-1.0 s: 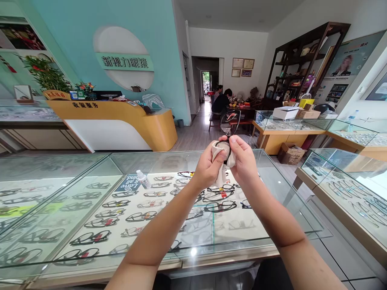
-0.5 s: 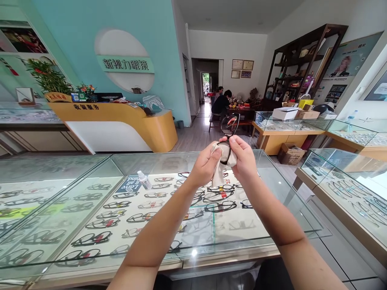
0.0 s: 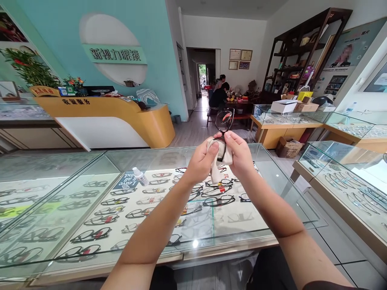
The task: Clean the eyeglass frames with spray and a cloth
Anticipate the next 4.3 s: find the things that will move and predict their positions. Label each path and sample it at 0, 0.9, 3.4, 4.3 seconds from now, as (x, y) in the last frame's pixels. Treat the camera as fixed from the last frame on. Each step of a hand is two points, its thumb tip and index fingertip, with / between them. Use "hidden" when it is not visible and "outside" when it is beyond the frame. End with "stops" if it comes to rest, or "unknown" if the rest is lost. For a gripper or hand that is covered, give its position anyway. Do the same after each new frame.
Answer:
black-framed eyeglasses: (223, 133) (222, 133) (226, 138) (226, 160)
beige cleaning cloth: (218, 157) (218, 157) (110, 229) (105, 274)
left hand: (218, 145)/(223, 139) (222, 144)/(221, 139) (105, 201)/(111, 200) (219, 172)/(208, 147)
right hand: (223, 133)/(218, 139) (223, 135)/(220, 142) (229, 132)/(223, 140) (231, 162)/(232, 170)

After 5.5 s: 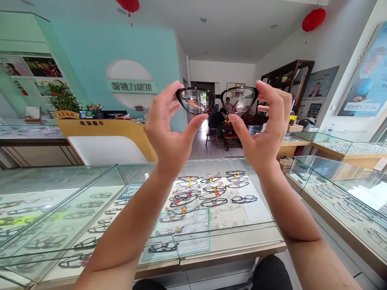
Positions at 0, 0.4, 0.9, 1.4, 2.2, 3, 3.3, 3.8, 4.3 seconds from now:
black-framed eyeglasses: (218, 100) (213, 103) (220, 110) (218, 113) (218, 114) (216, 117) (214, 123) (217, 129) (215, 133)
left hand: (204, 120)/(179, 81) (206, 127)/(177, 88) (219, 138)/(184, 95) (216, 139)/(184, 97) (212, 135)/(180, 104) (214, 130)/(189, 110) (215, 130)/(193, 115) (210, 137)/(196, 123) (211, 141)/(196, 128)
right hand: (236, 117)/(255, 75) (230, 120)/(250, 86) (236, 124)/(252, 92) (235, 129)/(256, 97) (234, 129)/(258, 95) (231, 130)/(242, 109) (228, 132)/(236, 118) (226, 136)/(239, 117) (225, 142)/(233, 127)

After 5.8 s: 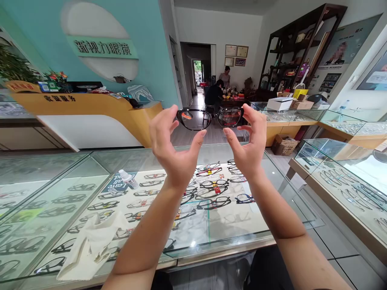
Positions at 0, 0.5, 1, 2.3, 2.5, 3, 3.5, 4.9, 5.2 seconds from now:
black-framed eyeglasses: (212, 118) (215, 120) (211, 121) (202, 159) (202, 163) (203, 163) (204, 162) (209, 170) (217, 164)
left hand: (207, 136)/(178, 109) (207, 134)/(185, 109) (206, 137)/(177, 112) (199, 165)/(175, 152) (198, 168)/(178, 156) (201, 168)/(181, 153) (201, 168)/(186, 153) (212, 178)/(203, 157) (215, 170)/(216, 171)
right hand: (228, 131)/(243, 105) (228, 132)/(243, 108) (226, 132)/(239, 108) (229, 156)/(225, 147) (226, 161)/(221, 151) (226, 165)/(216, 154) (227, 162)/(213, 160) (215, 175)/(214, 179) (220, 165)/(219, 169)

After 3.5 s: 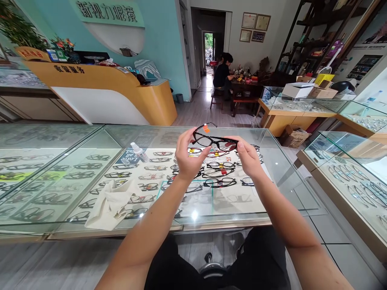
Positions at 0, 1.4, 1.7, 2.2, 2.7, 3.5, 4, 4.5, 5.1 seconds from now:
black-framed eyeglasses: (215, 140) (220, 149) (228, 144) (243, 135) (258, 164) (258, 171) stops
thin-rimmed eyeglasses: (246, 163) (246, 163) (246, 163) (246, 163) (246, 163) (254, 161) (254, 160) (228, 140) (212, 142)
left hand: (210, 146)/(196, 129) (220, 157)/(213, 135) (224, 150)/(225, 151) (238, 137)/(235, 139) (254, 165)/(253, 166) (252, 159)/(251, 158) (254, 161)/(252, 161) (227, 141)/(224, 144) (211, 143)/(210, 145)
right hand: (238, 142)/(224, 139) (224, 154)/(222, 158) (229, 145)/(227, 150) (249, 136)/(251, 141) (293, 119)/(289, 141) (281, 120)/(281, 141) (297, 121)/(290, 141) (260, 128)/(257, 143) (214, 146)/(215, 148)

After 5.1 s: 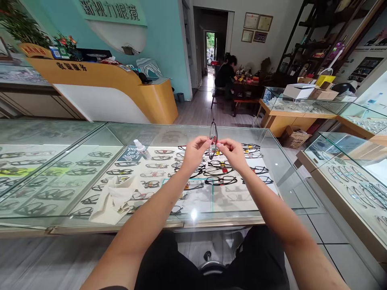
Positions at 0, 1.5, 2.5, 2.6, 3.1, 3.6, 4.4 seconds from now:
thin-rimmed eyeglasses: (213, 140) (220, 144) (211, 136) (205, 134) (212, 138) (224, 143) (234, 136)
left hand: (213, 140)/(211, 143) (217, 146)/(216, 148) (205, 138)/(205, 139) (200, 135)/(199, 137) (210, 141)/(209, 142) (216, 146)/(218, 143) (154, 144)/(148, 142)
right hand: (216, 144)/(216, 146) (228, 144)/(229, 148) (227, 147)/(234, 143) (225, 145)/(234, 144) (219, 150)/(224, 138) (217, 153)/(217, 149) (227, 145)/(222, 142)

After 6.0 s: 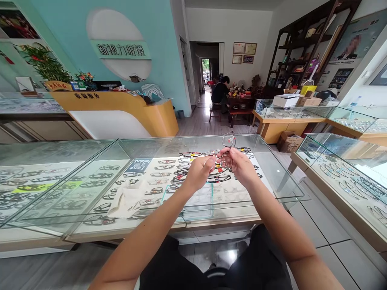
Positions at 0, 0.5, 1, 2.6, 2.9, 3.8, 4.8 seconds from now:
beige cleaning cloth: (128, 199) (128, 199) (128, 199) (111, 204) (112, 204) (135, 200) (187, 161)
small spray bottle: (209, 163) (206, 162) (156, 152) (159, 160) (159, 160) (159, 160) hidden
thin-rimmed eyeglasses: (228, 150) (225, 150) (230, 151) (222, 154) (221, 156) (211, 164) (241, 112)
left hand: (216, 155)/(208, 172) (211, 153)/(206, 171) (164, 154)/(162, 150) (128, 188)/(128, 182) (130, 190)/(130, 188) (145, 178)/(137, 180) (186, 137)/(182, 148)
right hand: (230, 149)/(221, 153) (226, 150)/(219, 154) (233, 152)/(224, 154) (224, 155)/(217, 159) (224, 157)/(216, 161) (214, 165)/(207, 170) (245, 109)/(232, 124)

